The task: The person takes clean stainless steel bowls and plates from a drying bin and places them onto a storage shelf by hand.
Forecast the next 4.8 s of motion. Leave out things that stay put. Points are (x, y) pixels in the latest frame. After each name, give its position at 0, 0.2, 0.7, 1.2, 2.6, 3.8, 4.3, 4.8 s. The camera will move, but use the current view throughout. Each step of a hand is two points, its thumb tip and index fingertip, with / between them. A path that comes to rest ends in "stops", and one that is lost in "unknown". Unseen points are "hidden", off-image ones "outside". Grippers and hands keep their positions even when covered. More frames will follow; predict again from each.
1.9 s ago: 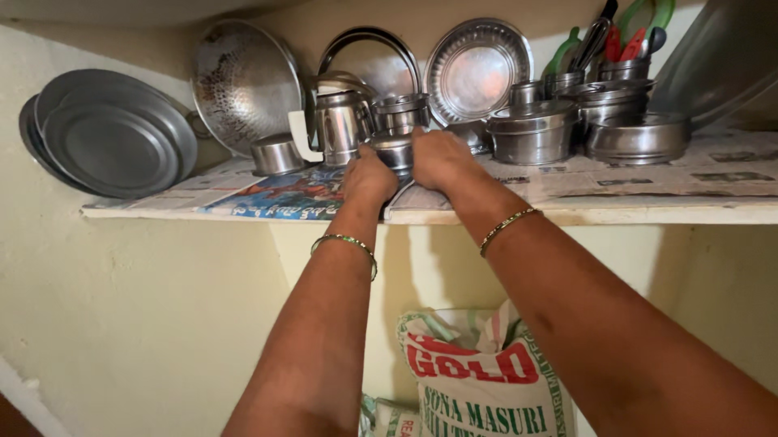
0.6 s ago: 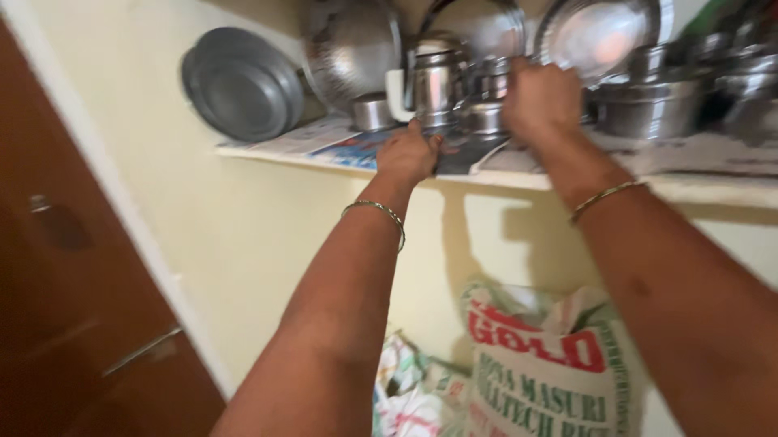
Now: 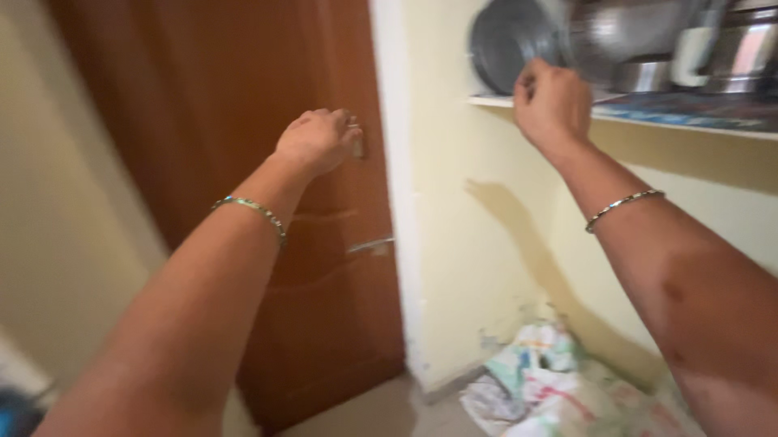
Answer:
wide fluted steel bowl: hidden hidden hidden hidden outside (535, 162) outside outside
left hand: (357, 131)/(343, 119) (210, 156)/(200, 142) outside outside outside (474, 136)/(476, 140) outside outside
right hand: (521, 81)/(523, 82) (341, 102)/(344, 103) outside outside outside (607, 127)/(612, 106) outside outside

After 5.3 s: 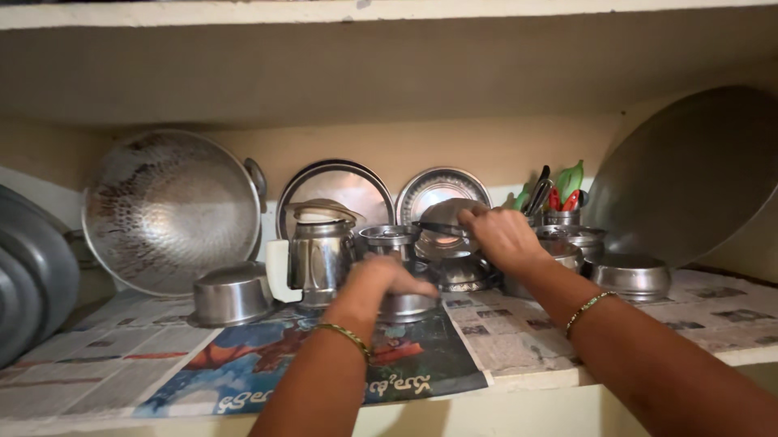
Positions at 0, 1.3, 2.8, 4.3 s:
wide fluted steel bowl: (451, 226) (471, 251) (471, 259) (480, 285)
left hand: (434, 298)/(393, 259) (448, 273)/(438, 248) (451, 271)/(460, 271) (372, 273)/(368, 270)
right hand: (482, 232)/(468, 216) (480, 283)/(485, 240) (511, 245)/(514, 240) (465, 211)/(471, 212)

